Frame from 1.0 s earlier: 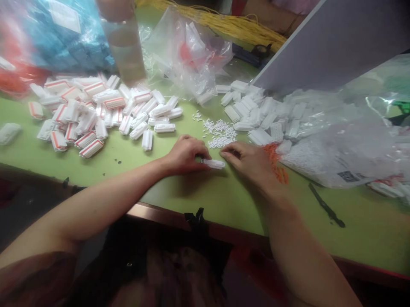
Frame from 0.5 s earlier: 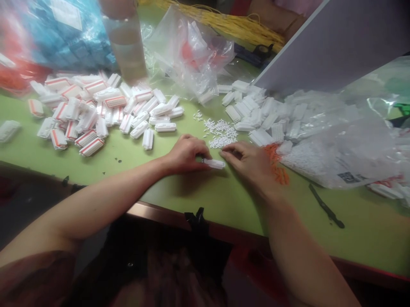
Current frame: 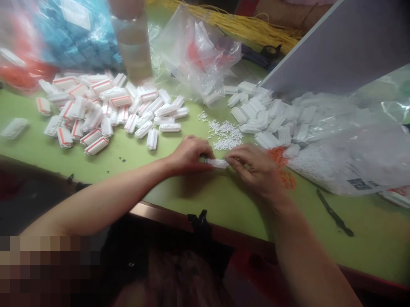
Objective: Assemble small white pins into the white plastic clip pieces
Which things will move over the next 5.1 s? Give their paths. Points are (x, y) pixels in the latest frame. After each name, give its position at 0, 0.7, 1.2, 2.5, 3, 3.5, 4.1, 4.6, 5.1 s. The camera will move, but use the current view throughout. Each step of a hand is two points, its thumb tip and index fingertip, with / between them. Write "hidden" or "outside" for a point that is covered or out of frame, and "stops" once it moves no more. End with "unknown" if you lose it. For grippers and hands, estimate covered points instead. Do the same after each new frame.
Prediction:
white plastic clip piece: (217, 163) (214, 163) (214, 162) (199, 162) (205, 164) (207, 164) (201, 162) (209, 165) (208, 165)
left hand: (214, 167)/(212, 163) (214, 166)/(212, 161) (215, 167)/(211, 162) (203, 168)/(198, 163) stops
right hand: (227, 159)/(225, 161) (221, 164)/(218, 163) (223, 170)/(217, 163) (203, 160)/(203, 163) (211, 161)/(208, 158) (215, 143)/(216, 147) (204, 160)/(205, 162) (219, 150)/(215, 149) (212, 152)/(212, 153)

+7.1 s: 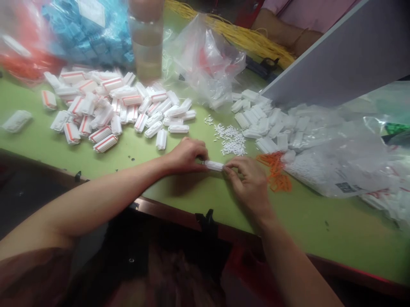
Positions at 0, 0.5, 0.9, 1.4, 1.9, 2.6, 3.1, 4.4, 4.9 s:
left hand: (208, 169)/(206, 164) (208, 169)/(205, 163) (208, 169)/(206, 164) (208, 169)/(205, 164) (208, 168)/(206, 164) (208, 170)/(204, 163) (209, 164)/(209, 164) (215, 124)/(217, 127) (225, 101)/(229, 97)
right hand: (224, 167)/(225, 168) (230, 166)/(225, 163) (227, 154)/(227, 157) (223, 167)/(223, 167) (228, 167)/(222, 164) (223, 175)/(216, 164) (223, 173)/(214, 162) (227, 164)/(219, 158) (224, 165)/(217, 160)

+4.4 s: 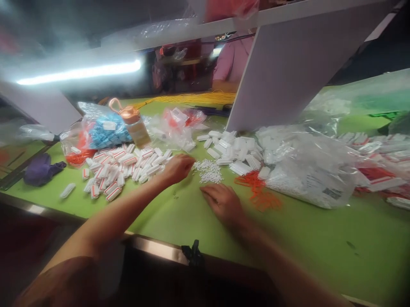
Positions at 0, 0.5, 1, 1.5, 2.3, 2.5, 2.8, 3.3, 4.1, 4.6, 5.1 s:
left hand: (190, 164)/(193, 165) (196, 145)/(200, 141) (199, 194)/(204, 178) (196, 195)/(195, 182) (198, 196)/(202, 182) (200, 203)/(200, 175) (201, 206)/(201, 187) (200, 199)/(200, 194) stops
right hand: (204, 194)/(198, 189) (203, 195)/(198, 191) (204, 192)/(202, 183) (206, 193)/(205, 185) (201, 200)/(201, 186) (201, 203)/(197, 189) (204, 198)/(201, 190) (226, 182)/(225, 183) (225, 185)/(226, 188) (204, 193)/(205, 196) (209, 189)/(207, 191)

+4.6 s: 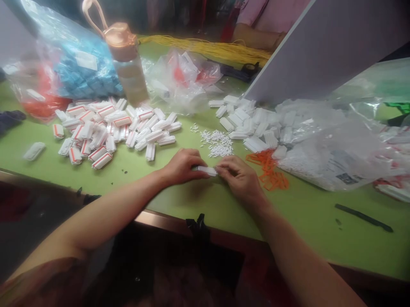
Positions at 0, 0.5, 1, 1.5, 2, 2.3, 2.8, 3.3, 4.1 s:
right hand: (216, 168)/(215, 171) (223, 163)/(217, 166) (225, 167)/(219, 166) (227, 160)/(228, 161) (231, 159)/(229, 160) (231, 158)/(230, 161) (215, 168)/(214, 170) (212, 171)/(211, 171) (227, 157)/(226, 160)

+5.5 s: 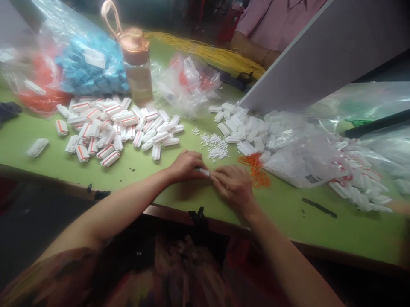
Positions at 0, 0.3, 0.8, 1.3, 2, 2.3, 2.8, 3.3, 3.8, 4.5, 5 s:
left hand: (209, 178)/(207, 172) (209, 179)/(206, 172) (210, 177)/(205, 170) (209, 176)/(205, 170) (210, 177)/(206, 170) (210, 178)/(206, 171) (210, 177)/(205, 171) (209, 177)/(205, 171) (206, 172)/(207, 169) stops
right hand: (211, 175)/(210, 175) (218, 165)/(214, 164) (217, 164)/(216, 168) (208, 169)/(212, 172) (217, 161)/(216, 161) (217, 165)/(215, 166) (214, 167)/(215, 172) (212, 172)/(209, 172) (211, 179)/(210, 180) (212, 167)/(211, 169) (208, 162)/(208, 164)

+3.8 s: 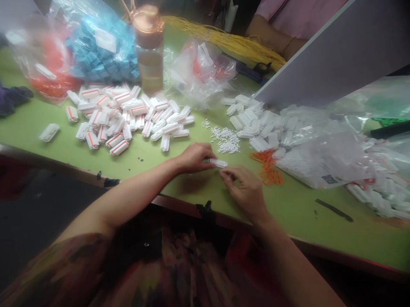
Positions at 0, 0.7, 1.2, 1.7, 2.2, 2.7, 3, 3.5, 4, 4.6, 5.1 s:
right hand: (222, 173)/(220, 174) (223, 160)/(222, 163) (218, 156)/(218, 158) (222, 160)/(219, 161) (222, 150)/(220, 151) (226, 151)/(225, 154) (224, 153)/(224, 155) (220, 159)/(218, 161) (221, 161)/(218, 162) (223, 155)/(221, 158) (217, 158)/(217, 160)

